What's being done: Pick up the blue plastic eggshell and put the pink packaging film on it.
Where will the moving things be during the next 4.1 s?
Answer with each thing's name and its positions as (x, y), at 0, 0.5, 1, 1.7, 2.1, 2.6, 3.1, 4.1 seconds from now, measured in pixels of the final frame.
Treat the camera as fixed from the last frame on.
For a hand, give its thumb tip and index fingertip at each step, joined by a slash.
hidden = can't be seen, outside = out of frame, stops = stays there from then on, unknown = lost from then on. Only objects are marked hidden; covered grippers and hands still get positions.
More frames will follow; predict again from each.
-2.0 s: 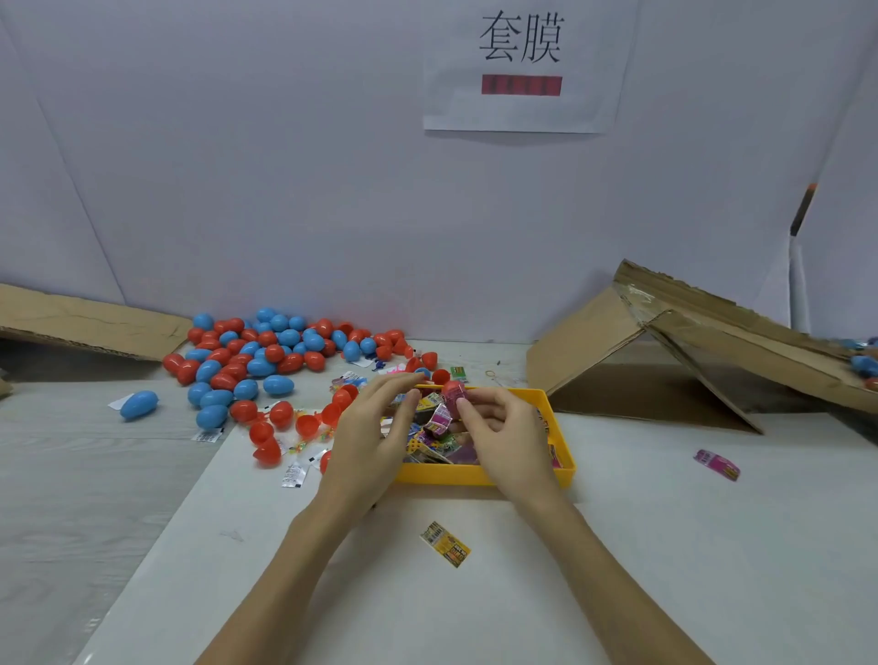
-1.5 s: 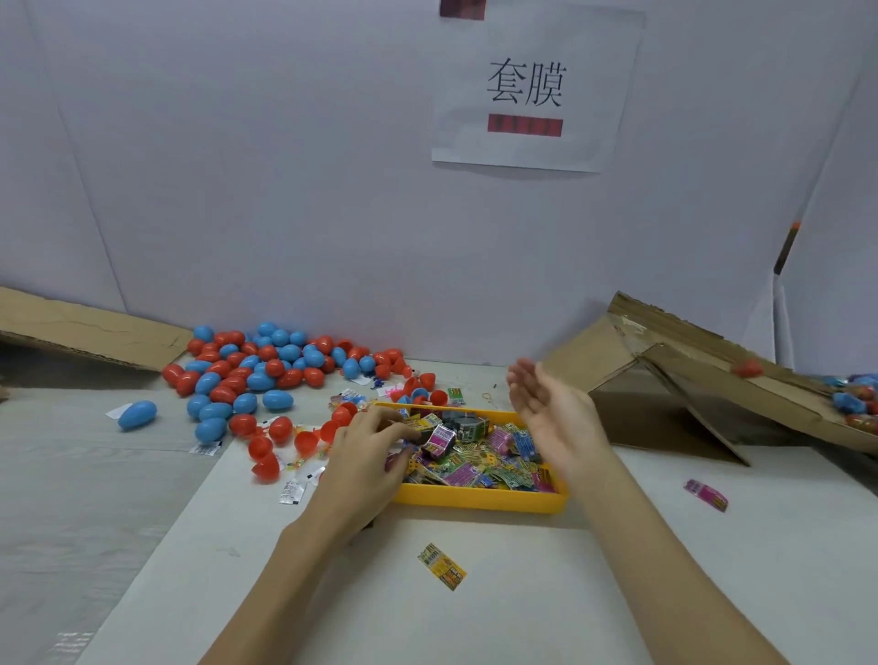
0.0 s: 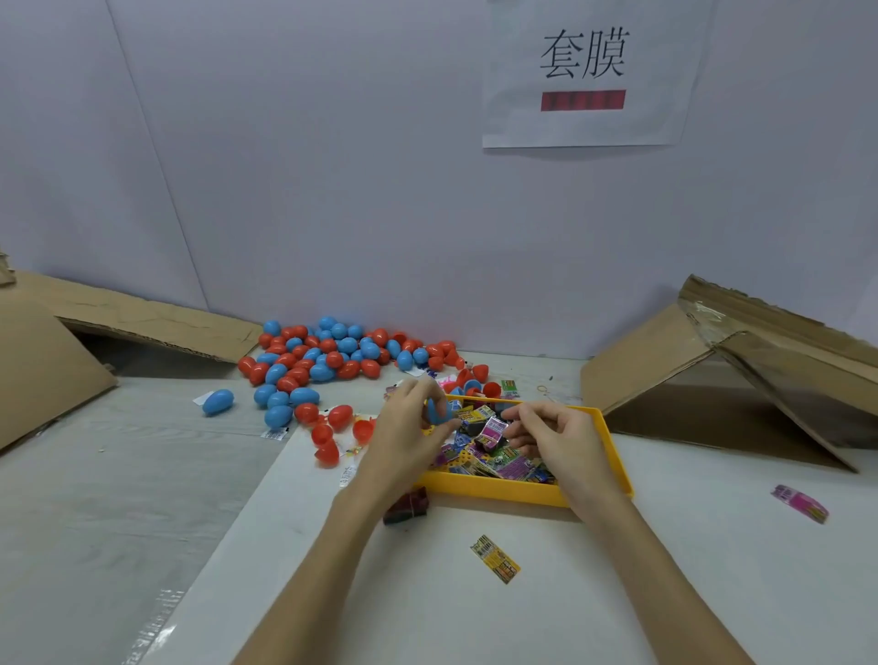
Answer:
blue plastic egg: (440, 410) (480, 423) (483, 412) (446, 393) (440, 397) (429, 393) (433, 395) (442, 395)
pink packaging film: hidden hidden hidden hidden hidden (449, 439) (454, 446) (481, 428)
left hand: (459, 425)/(442, 415) (477, 435)/(481, 400) (487, 431)/(478, 387) (447, 397)/(443, 381) (440, 399)/(434, 382) (430, 395)/(422, 378) (433, 398)/(425, 380) (446, 400)/(436, 379)
right hand: (522, 409)/(505, 413) (489, 419)/(482, 392) (500, 406)/(493, 399) (486, 418)/(478, 427) (478, 434)/(479, 446) (457, 445)/(448, 456) (451, 447)/(451, 462) (485, 424)/(493, 422)

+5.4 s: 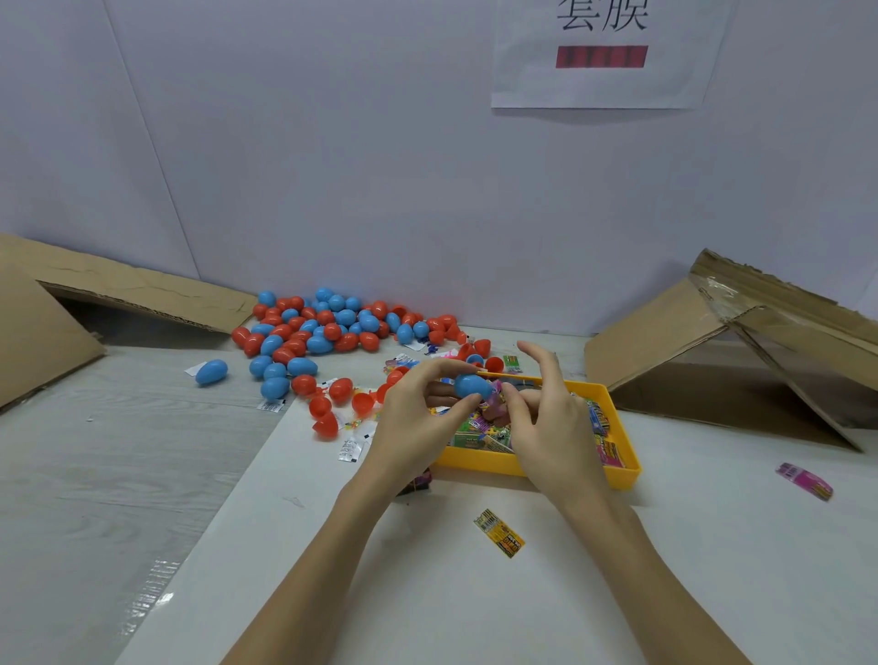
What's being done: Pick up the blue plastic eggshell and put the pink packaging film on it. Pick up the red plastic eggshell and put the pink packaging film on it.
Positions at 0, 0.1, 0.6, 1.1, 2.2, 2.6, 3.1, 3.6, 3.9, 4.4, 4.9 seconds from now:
blue plastic egg: (473, 388) (475, 390) (480, 379) (479, 382) (483, 372) (484, 371) (485, 392) (485, 388) (575, 322) hidden hidden
pink packaging film: (497, 396) (497, 398) (496, 376) (496, 372) (503, 386) (494, 390) (485, 392) (487, 388) (577, 325) hidden hidden
left hand: (479, 395)/(472, 367) (480, 396)/(473, 367) (477, 390)/(457, 350) (481, 394)/(465, 349) (490, 387)/(484, 340) (480, 380)/(486, 343) (468, 377)/(484, 363) (466, 382)/(476, 365) (461, 393)/(465, 370) (466, 406)/(470, 394) (390, 341)/(385, 334)
right hand: (500, 383)/(517, 340) (498, 385)/(513, 337) (491, 384)/(500, 365) (498, 380)/(498, 367) (530, 361)/(496, 373) (495, 373)/(475, 377) (490, 375)/(473, 382) (479, 392)/(472, 386) (579, 329)/(564, 325) (563, 383)/(542, 396) (548, 388)/(531, 406)

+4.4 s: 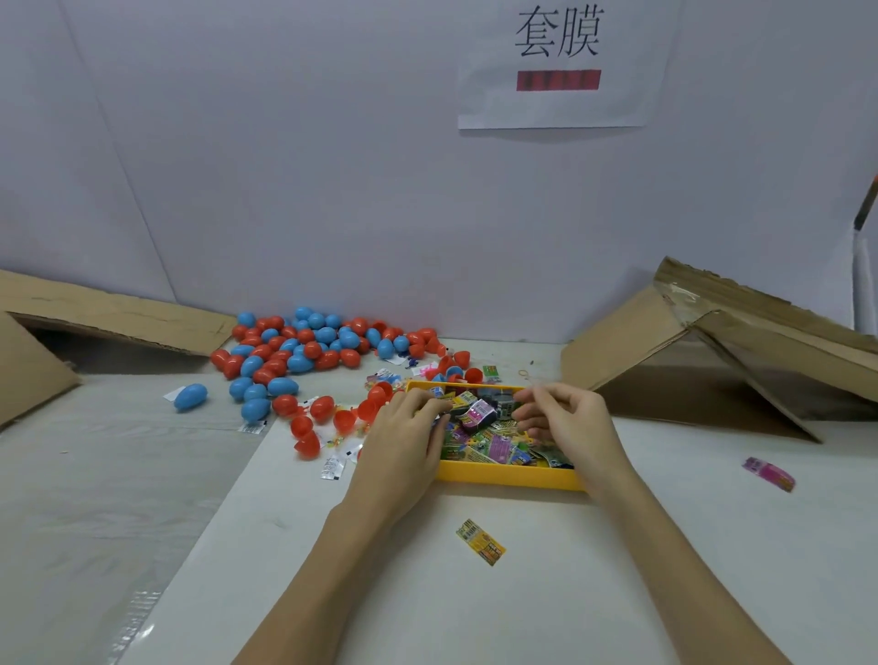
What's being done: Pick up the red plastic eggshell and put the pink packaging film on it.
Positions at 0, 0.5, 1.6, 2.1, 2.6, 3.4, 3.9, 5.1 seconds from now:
red plastic egg: (350, 358) hidden (487, 416) (474, 416) (482, 410) (451, 397) (450, 404) (459, 408)
left hand: (443, 418)/(448, 406) (369, 357)/(364, 351) (493, 443)/(476, 427) (490, 422)/(466, 388) (482, 414)/(473, 364) (440, 389)/(452, 381) (448, 396)/(456, 384) (468, 415)/(471, 389)
right hand: (536, 391)/(517, 405) (522, 397)/(507, 416) (502, 407)/(490, 401) (487, 405)/(483, 397) (496, 397)/(492, 397) (489, 434)/(487, 449) (502, 429)/(498, 425) (506, 414)/(505, 393)

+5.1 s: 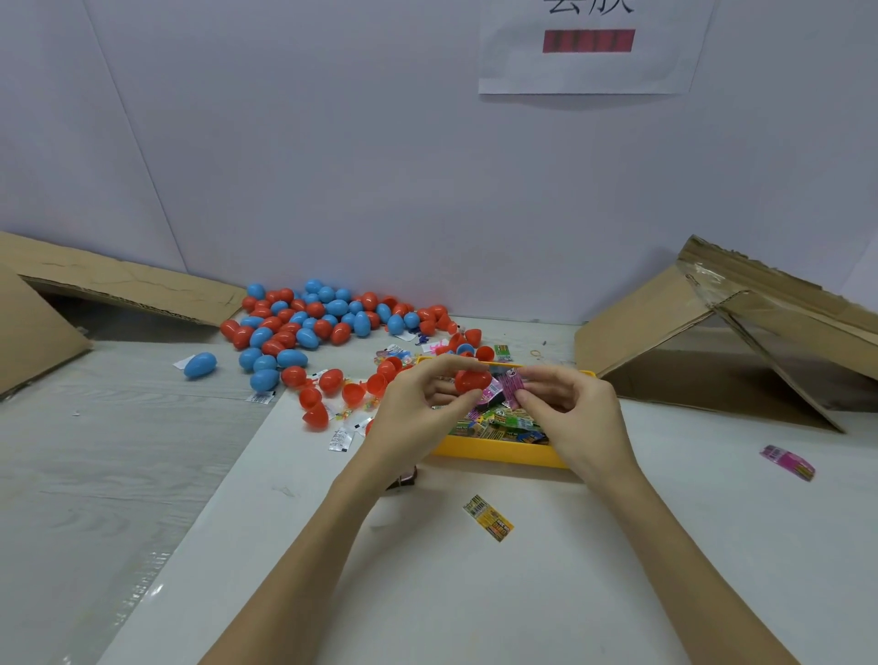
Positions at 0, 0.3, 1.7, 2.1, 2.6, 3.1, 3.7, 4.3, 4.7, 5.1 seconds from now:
red plastic egg: (473, 381) (479, 381) (465, 386) (489, 383) (486, 385) (487, 393) (489, 384) (488, 386) (494, 375) (495, 368)
pink packaging film: (513, 388) (512, 386) (495, 384) (525, 385) (514, 391) (502, 397) (509, 381) stops
left hand: (481, 391)/(485, 365) (486, 385)/(485, 363) (488, 381)/(488, 377) (481, 373)/(487, 363) (478, 374)/(484, 369) (489, 382)/(496, 371) (489, 386)/(493, 368) (492, 391)/(493, 362) (502, 391)/(500, 341) (493, 376)/(500, 338)
right hand: (520, 392)/(519, 371) (522, 387)/(520, 383) (502, 386)/(497, 374) (527, 375)/(527, 382) (523, 373)/(512, 397) (511, 384)/(500, 393) (515, 382)/(511, 368) (504, 384)/(506, 372) (514, 367)/(497, 370) (508, 357)/(486, 368)

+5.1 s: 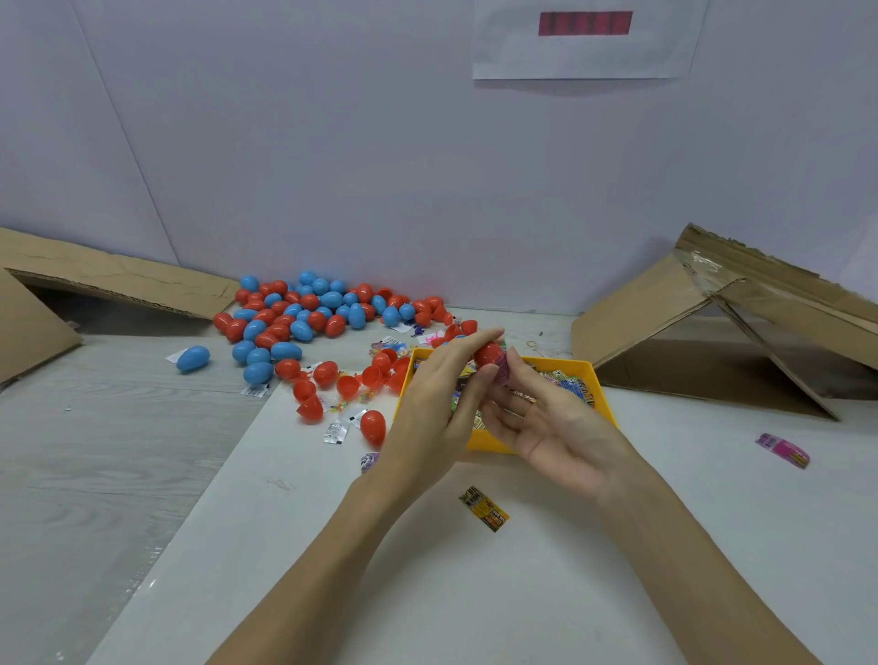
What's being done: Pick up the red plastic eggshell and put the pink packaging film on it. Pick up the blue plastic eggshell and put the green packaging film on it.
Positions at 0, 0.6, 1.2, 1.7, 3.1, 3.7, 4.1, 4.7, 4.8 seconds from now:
red plastic egg: (490, 358) (491, 375) (487, 362) (488, 364) (481, 380) outside hidden hidden hidden
pink packaging film: (501, 370) (491, 372) (488, 363) (492, 365) (481, 380) hidden hidden hidden hidden
blue plastic egg: (285, 351) (285, 351) (285, 351) (285, 351) (285, 351) (285, 351) (285, 351) (318, 344) (323, 342)
left hand: (488, 366)/(495, 328) (473, 356)/(490, 334) (472, 361)/(478, 340) (486, 374)/(488, 337) (499, 400)/(496, 355) (484, 400)/(476, 378) (466, 369)/(446, 347) (312, 360)/(319, 349) (328, 350)/(333, 339)
right hand: (503, 347)/(481, 358) (494, 354)/(462, 368) (492, 365)/(487, 347) (499, 370)/(495, 356) (484, 380)/(482, 372) (545, 333)/(517, 336) (527, 353)/(501, 354) stops

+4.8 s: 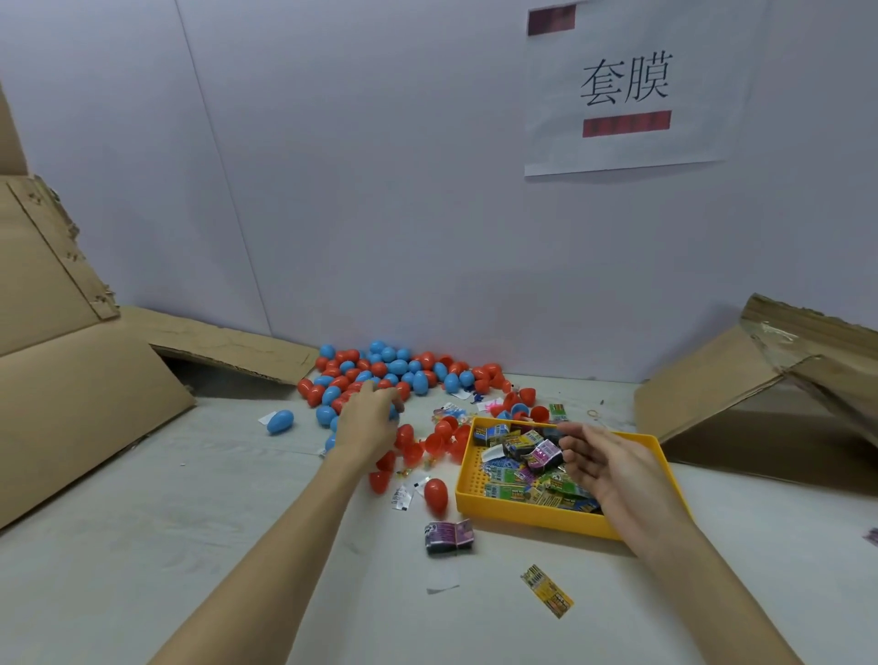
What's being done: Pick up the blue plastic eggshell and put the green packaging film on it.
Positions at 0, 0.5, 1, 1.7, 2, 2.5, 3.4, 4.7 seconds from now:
blue plastic egg: (391, 410) (547, 446) (536, 442) (540, 437) (541, 437) (539, 447) (490, 427) (492, 428)
left hand: (395, 416)/(399, 406) (556, 456)/(559, 420) (524, 438)/(534, 424) (535, 442)/(541, 407) (547, 448)/(533, 405) (534, 445)/(539, 414) (490, 427)/(486, 402) (494, 428)/(489, 404)
right hand: (582, 428)/(557, 430) (556, 430)/(542, 423) (554, 442)/(544, 430) (560, 427)/(542, 430) (547, 444)/(544, 429) (551, 441)/(546, 434) (502, 477)/(503, 503) (532, 461)/(528, 458)

